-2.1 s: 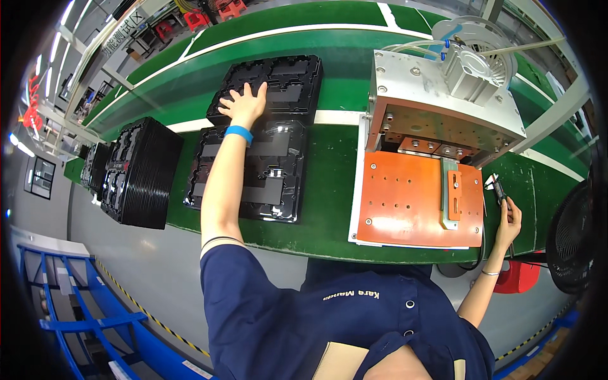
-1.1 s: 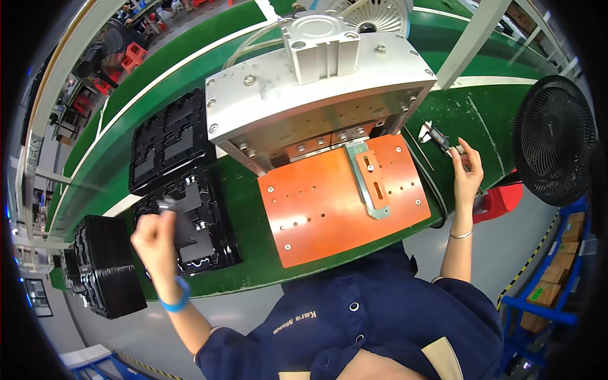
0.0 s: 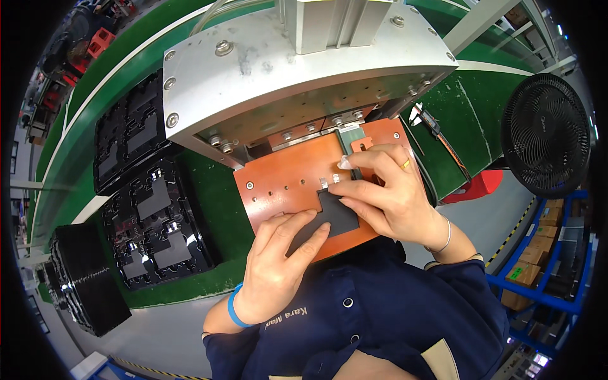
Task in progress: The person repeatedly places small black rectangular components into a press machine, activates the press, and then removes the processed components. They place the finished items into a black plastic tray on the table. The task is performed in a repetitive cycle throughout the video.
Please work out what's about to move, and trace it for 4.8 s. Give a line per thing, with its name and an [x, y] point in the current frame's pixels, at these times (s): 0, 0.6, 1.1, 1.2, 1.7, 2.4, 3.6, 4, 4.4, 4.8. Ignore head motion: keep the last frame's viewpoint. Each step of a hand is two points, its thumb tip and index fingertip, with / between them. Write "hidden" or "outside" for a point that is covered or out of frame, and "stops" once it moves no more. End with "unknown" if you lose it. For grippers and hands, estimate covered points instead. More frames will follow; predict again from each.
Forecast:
black L-shaped battery cell: [333, 217] [332, 217] [329, 214] [326, 214] [315, 178] stops
left hand: [307, 250]/[323, 226] [304, 253]/[326, 226] [301, 250]/[325, 226] [302, 248]/[324, 225] [297, 208]/[315, 182] [291, 212]/[312, 183] [295, 214]/[317, 182] stops
right hand: [347, 199]/[341, 184] [352, 191]/[346, 183] [359, 189]/[345, 178] [367, 176]/[358, 163] [360, 205]/[364, 186] [359, 215]/[360, 194] [362, 217]/[363, 195] [367, 203]/[375, 181] [352, 216]/[346, 185] [354, 214]/[345, 184]

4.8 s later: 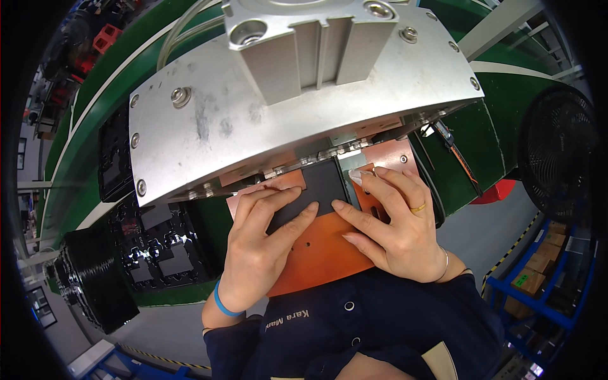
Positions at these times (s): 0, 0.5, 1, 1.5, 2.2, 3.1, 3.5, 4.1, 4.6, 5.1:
digital caliper: [442, 131] [442, 131] [442, 131] [440, 130] [397, 185] [392, 193] [394, 195] [387, 204] [405, 203] [458, 117]
black L-shaped battery cell: [317, 193] [326, 213] [322, 293] [297, 227] [304, 242] [298, 241] [299, 241] [297, 241] [289, 249] [124, 233]
left hand: [291, 232]/[313, 205] [297, 249]/[316, 234] [307, 304]/[330, 246] [307, 228]/[299, 199] [312, 229]/[305, 216] [307, 227]/[297, 215] [305, 227]/[298, 214] [303, 228]/[296, 215] [287, 238]/[281, 223] [117, 224]/[114, 221]
right hand: [353, 237]/[344, 208] [379, 208]/[387, 169] [345, 297]/[341, 294] [454, 158]/[457, 144] [410, 203]/[426, 165] [401, 210]/[421, 173] [400, 212]/[423, 178] [398, 219]/[417, 183] [417, 218]/[434, 179] [460, 136]/[466, 122]

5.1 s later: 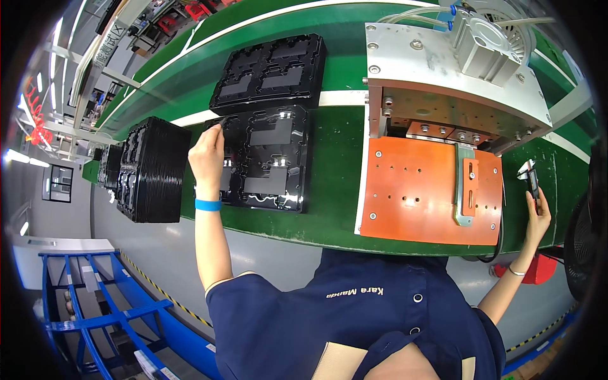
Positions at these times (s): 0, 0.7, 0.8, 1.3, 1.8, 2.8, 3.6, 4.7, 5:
digital caliper: [532, 179] [522, 181] stops
black L-shaped battery cell: [275, 135] [278, 128] [273, 125] [429, 206] [425, 211] [436, 172] [434, 168] [439, 167] [452, 194]
left hand: [220, 130]/[218, 126] [285, 134]/[266, 130] [281, 135]/[259, 135] [419, 214]/[407, 197] [387, 236]/[412, 220] [396, 198]/[427, 182] [397, 197]/[426, 179] [397, 193]/[430, 177] [408, 216]/[440, 212]
right hand: [529, 196]/[537, 186] [522, 194]/[531, 186] [524, 196]/[533, 187] [453, 209]/[454, 196] [437, 201]/[439, 184] [451, 216]/[458, 194] [434, 233]/[444, 195] [448, 221]/[460, 183] [450, 207]/[449, 186]

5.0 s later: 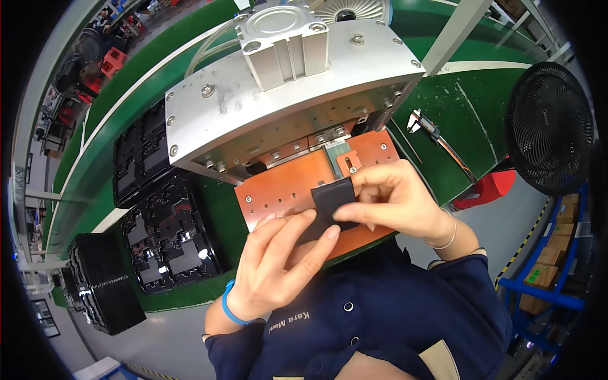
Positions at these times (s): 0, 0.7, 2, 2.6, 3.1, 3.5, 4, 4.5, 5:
digital caliper: [428, 128] [433, 129] [375, 174] [373, 183] [372, 182] [373, 185] [375, 180] stops
black L-shaped battery cell: [331, 207] [272, 220] [294, 223] stops
left hand: [306, 240]/[331, 227] [287, 228]/[270, 208] [305, 213]/[291, 207] stops
right hand: [342, 215]/[334, 192] [438, 143]/[439, 122] [388, 188]/[395, 149] [385, 196]/[393, 157] [383, 197]/[390, 156] [383, 199]/[390, 159] [385, 193]/[392, 155] [387, 187]/[395, 150] [386, 188]/[394, 151]

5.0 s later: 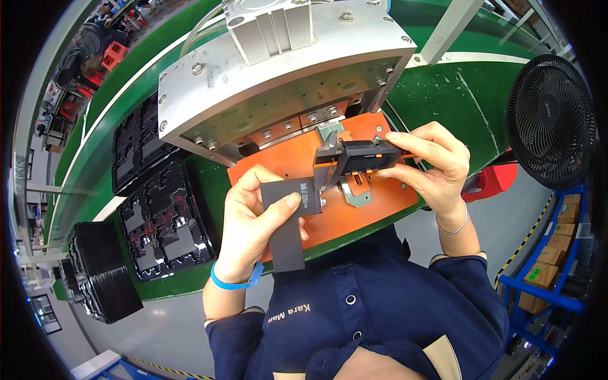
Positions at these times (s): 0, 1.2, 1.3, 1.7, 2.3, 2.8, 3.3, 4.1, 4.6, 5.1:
digital caliper: [368, 157] [436, 114] [434, 113] [425, 112] stops
black L-shaped battery cell: [286, 206] [166, 195] stops
black L-shaped battery cell: [181, 244] [181, 244] [181, 244] [181, 244] [165, 243] [319, 210] stops
left hand: [295, 195]/[281, 188] [176, 205]/[160, 192] [172, 209]/[158, 195] [168, 220]/[166, 229] [182, 233]/[172, 253] [312, 229]/[302, 204] [301, 247]/[313, 224] stops
right hand: [380, 171]/[387, 131] [439, 126]/[447, 115] [438, 125]/[446, 114] [483, 157]/[495, 142] unknown

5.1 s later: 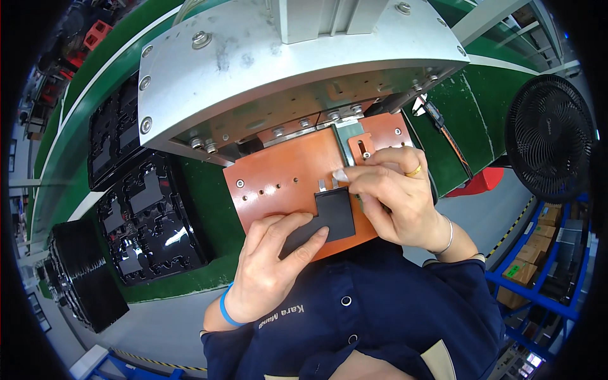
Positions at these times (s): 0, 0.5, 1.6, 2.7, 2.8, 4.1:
black L-shaped battery cell: [330, 219] [328, 215] [317, 171] [318, 168] stops
left hand: [302, 253]/[324, 231] [301, 246]/[323, 226] [296, 206]/[308, 184] [293, 206]/[308, 181] [293, 205]/[309, 180] [301, 202]/[311, 179]
right hand: [361, 195]/[352, 187] [386, 184]/[379, 177] [359, 216]/[361, 197] [353, 215]/[348, 190] [352, 216]/[348, 190] [366, 208]/[386, 199]

